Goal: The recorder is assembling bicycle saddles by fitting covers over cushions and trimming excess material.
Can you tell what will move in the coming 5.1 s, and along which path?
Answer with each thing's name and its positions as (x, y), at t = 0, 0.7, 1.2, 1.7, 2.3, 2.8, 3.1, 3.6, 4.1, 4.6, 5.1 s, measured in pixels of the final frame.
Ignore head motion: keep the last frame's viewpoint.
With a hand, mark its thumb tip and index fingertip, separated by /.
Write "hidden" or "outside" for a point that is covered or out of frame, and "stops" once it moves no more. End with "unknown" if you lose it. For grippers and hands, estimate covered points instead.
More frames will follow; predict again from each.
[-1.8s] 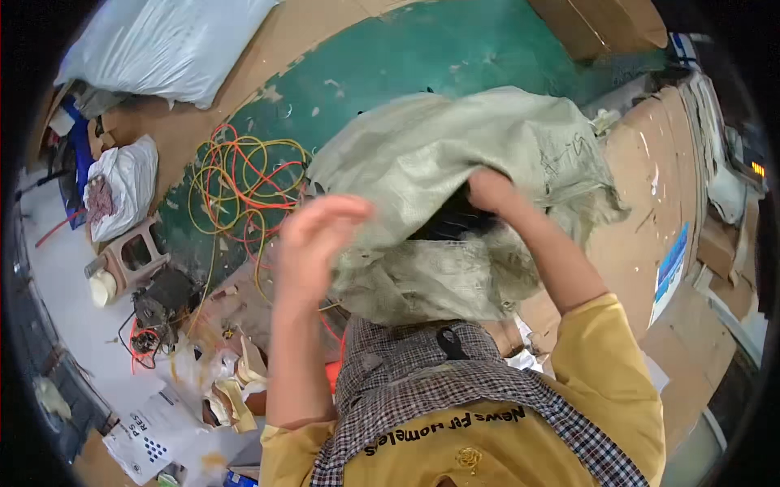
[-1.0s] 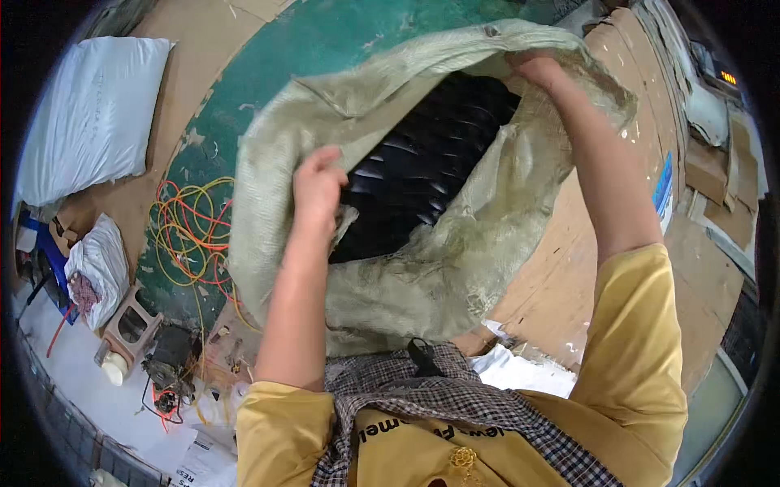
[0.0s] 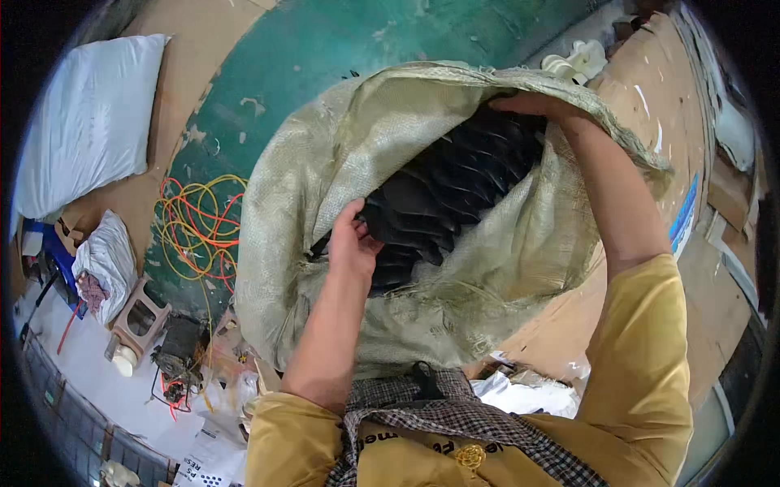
pale green woven sack: (420, 219) (420, 219) (420, 201) (406, 189) (395, 183) (522, 110) stops
stack of black saddle shells: (445, 189) (430, 188) (378, 252) (372, 254) (498, 273) outside outside outside outside (468, 482) (463, 478)
left hand: (369, 201)/(372, 208) (335, 189)/(340, 189) (333, 186)/(329, 183) (286, 182)/(301, 175) (285, 248)/(284, 206) (284, 370)/(293, 305) (454, 447)/(504, 407) outside outside/(509, 481) (474, 478)/(484, 478) (444, 442)/(450, 437)

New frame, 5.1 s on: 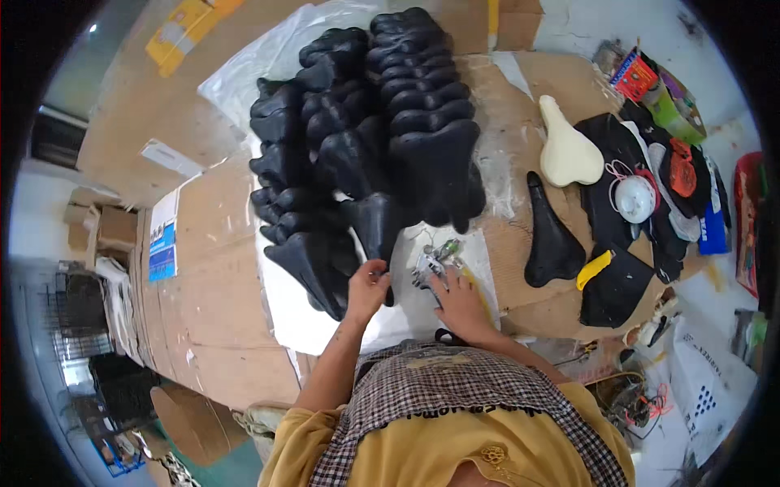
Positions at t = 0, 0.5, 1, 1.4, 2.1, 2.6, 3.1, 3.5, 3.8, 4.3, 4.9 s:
metal spray gun: (436, 268) (487, 301) (367, 443) (354, 463) (342, 461) (355, 433) (355, 443) (370, 439) (369, 429) (368, 431) (375, 410)
black saddle shell: (311, 265) (311, 265) (311, 265) (311, 265) (212, 243) (181, 219) stops
black saddle shell: hidden hidden hidden hidden (260, 325) (292, 303) (209, 286) (210, 263) stops
black saddle shell: hidden hidden hidden hidden hidden hidden (259, 289) (290, 266) (240, 260) (179, 282) (191, 278)
black saddle shell: hidden hidden hidden hidden hidden hidden hidden hidden (313, 273) (313, 269) (201, 265)
left hand: (388, 278)/(384, 268) (327, 327)/(323, 319) (276, 329)/(278, 324) (277, 265)/(276, 251) (253, 271)/(253, 261) (325, 292)/(323, 279) (249, 275)/(251, 268) (310, 236)/(310, 230) (237, 259)/(236, 244) (331, 264)/(329, 250) (265, 249)/(268, 239)
right hand: (440, 311)/(435, 276) (491, 318)/(492, 281) (388, 442)/(377, 412) (373, 461)/(378, 434) (360, 462)/(372, 432) (368, 439)/(380, 409) (376, 448)/(376, 420) (384, 445)/(393, 414) (382, 434)/(395, 404) (381, 437)/(395, 405) (390, 420)/(400, 380)

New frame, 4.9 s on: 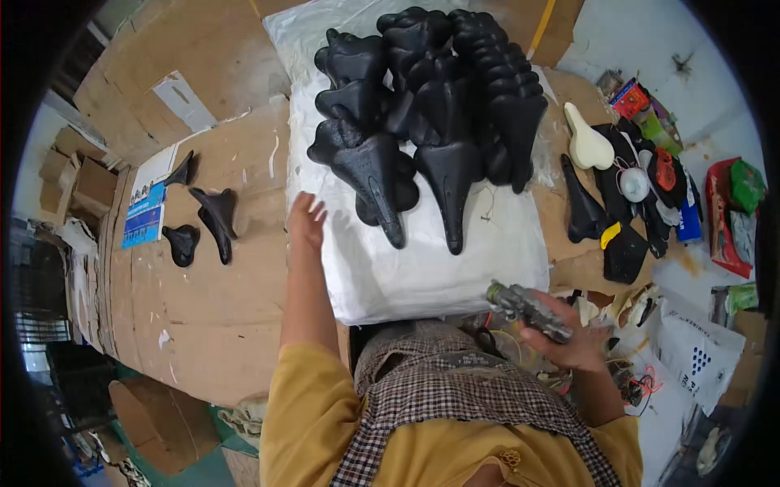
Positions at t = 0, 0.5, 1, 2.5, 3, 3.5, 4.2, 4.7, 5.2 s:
metal spray gun: (530, 312) (557, 250) (514, 267) (485, 299) (487, 267) (479, 266) (436, 266) (418, 254) (438, 229)
black saddle shell: (219, 205) (229, 149) (229, 149) (229, 149) (229, 149) (229, 149) hidden hidden hidden
black saddle shell: (372, 177) (330, 174) (235, 237) stops
black saddle shell: hidden hidden hidden (363, 162) (237, 105) (189, 135) stops
black saddle shell: hidden hidden hidden hidden (353, 141) (366, 148) (244, 152) stops
black saddle shell: hidden hidden hidden hidden hidden (354, 115) (357, 128) (349, 146) (211, 122)
left hand: (303, 195)/(301, 191) (306, 195)/(300, 176) (343, 202)/(338, 192) (343, 161)/(342, 153) (238, 151)/(244, 143) (380, 174)/(378, 170) (333, 132)/(332, 117) (335, 133)/(340, 117) (291, 143)/(296, 136)
right hand: (527, 334)/(527, 291) (543, 286)/(542, 237) (499, 297)/(505, 249) (464, 331)/(484, 278) (472, 293)/(490, 244) (469, 292)/(481, 251) (421, 288)/(438, 249) (400, 275)/(421, 240) (421, 259)/(448, 212)

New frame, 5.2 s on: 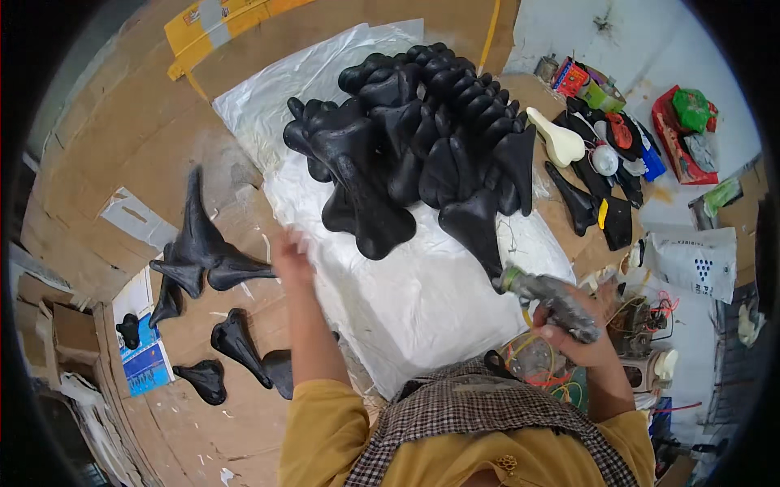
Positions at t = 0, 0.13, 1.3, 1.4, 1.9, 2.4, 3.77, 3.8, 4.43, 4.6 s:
metal spray gun: (548, 302) (535, 322) (516, 305) (524, 283) (507, 301) (561, 222) (522, 253) (524, 247) (519, 259) (521, 248)
black saddle shell: (196, 237) (199, 255) hidden hidden hidden hidden hidden hidden hidden hidden
black saddle shell: (374, 215) (382, 211) (208, 228) (208, 228) hidden hidden hidden hidden hidden hidden
black saddle shell: (338, 140) (338, 140) (351, 138) (276, 130) (202, 234) hidden hidden hidden hidden hidden
black saddle shell: hidden hidden (364, 202) (364, 202) (360, 185) (236, 245) hidden hidden hidden hidden
black saddle shell: hidden hidden hidden hidden hidden (350, 170) (345, 120) (329, 117) (214, 242) (214, 242)
black saddle shell: hidden hidden hidden hidden hidden hidden (381, 163) (381, 163) (344, 139) (225, 154)
left hand: (296, 237)/(297, 227) (364, 227)/(358, 214) (307, 164)/(306, 159) (245, 172)/(250, 164) (338, 189)/(341, 181) (248, 264)/(245, 259) (330, 168)/(329, 163) (309, 165)/(311, 158) (319, 158)/(312, 155) (262, 186)/(264, 181)
right hand: (546, 331)/(548, 284) (530, 343)/(530, 306) (512, 330)/(507, 291) (520, 312)/(518, 270) (503, 328)/(500, 284) (544, 259)/(548, 207) (513, 280)/(511, 240) (515, 272)/(514, 232) (514, 282)/(510, 244) (516, 273)/(514, 235)

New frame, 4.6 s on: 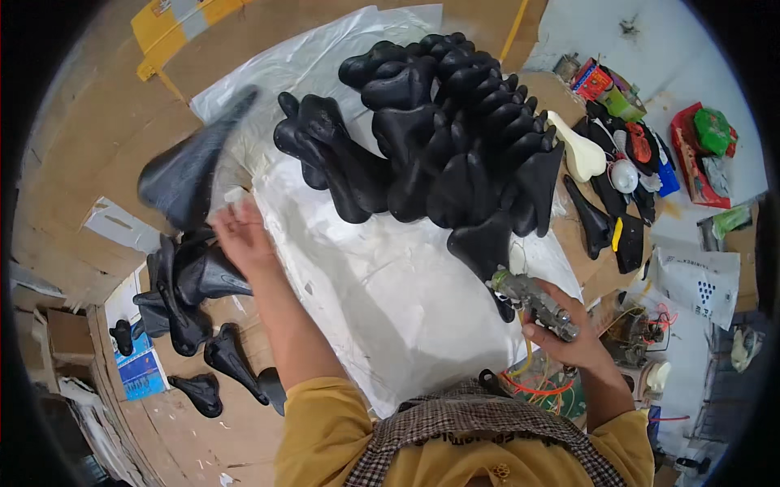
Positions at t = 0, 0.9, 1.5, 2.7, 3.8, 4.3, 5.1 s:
metal spray gun: (534, 303) (527, 294) (528, 292) (527, 266) (514, 267) (513, 196) (551, 305)
black saddle shell: (189, 174) (175, 260) hidden hidden hidden hidden hidden
black saddle shell: (353, 170) (323, 182) (161, 234) hidden hidden hidden hidden
black saddle shell: hidden hidden (341, 180) (173, 249) hidden hidden hidden
black saddle shell: hidden hidden hidden (300, 131) (319, 146) (215, 174) hidden
black saddle shell: hidden hidden hidden (321, 138) (321, 138) (321, 138) (222, 223)
left hand: (234, 207)/(237, 200) (301, 209)/(301, 200) (244, 187)/(247, 179) (240, 235)/(244, 228) (303, 178)/(308, 176) (230, 195)/(228, 180) (186, 231)/(191, 224)
right hand: (526, 333)/(527, 286) (522, 331)/(522, 271) (522, 326)/(520, 279) (519, 307)/(519, 248) (509, 304)/(507, 253) (504, 248)/(503, 186) (521, 329)/(526, 287)

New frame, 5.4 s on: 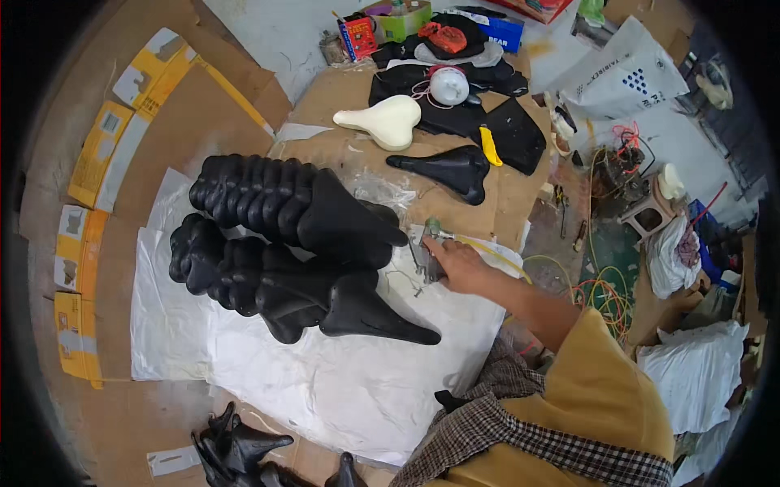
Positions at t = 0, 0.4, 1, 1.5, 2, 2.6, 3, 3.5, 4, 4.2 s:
metal spray gun: (430, 253) (452, 251) stops
cream foam saddle cushion: (385, 122) (385, 122) (384, 137) (434, 210) (476, 409) (476, 429) (448, 413) (455, 427) (433, 447) (431, 452)
black saddle shell: (447, 169) (449, 176) (493, 130) (407, 148) (404, 371) (409, 392) (459, 380) (468, 400) (447, 428) (443, 436)
left hand: (225, 465)/(226, 459) (264, 422)/(262, 413) (376, 158)/(369, 163) (377, 220)/(377, 215) (383, 439)/(362, 396) (393, 455)/(355, 423) (464, 438)/(353, 405) (434, 444)/(338, 437) (382, 468)/(297, 469) (375, 476)/(293, 480)
right hand: (444, 278)/(429, 244) (460, 170)/(458, 155) (506, 129)/(503, 123) (418, 131)/(411, 121) (389, 303)/(371, 291) (404, 333)/(378, 317) (468, 323)/(429, 320) (474, 338)/(427, 343) (460, 349)/(418, 344) (458, 353)/(420, 343)

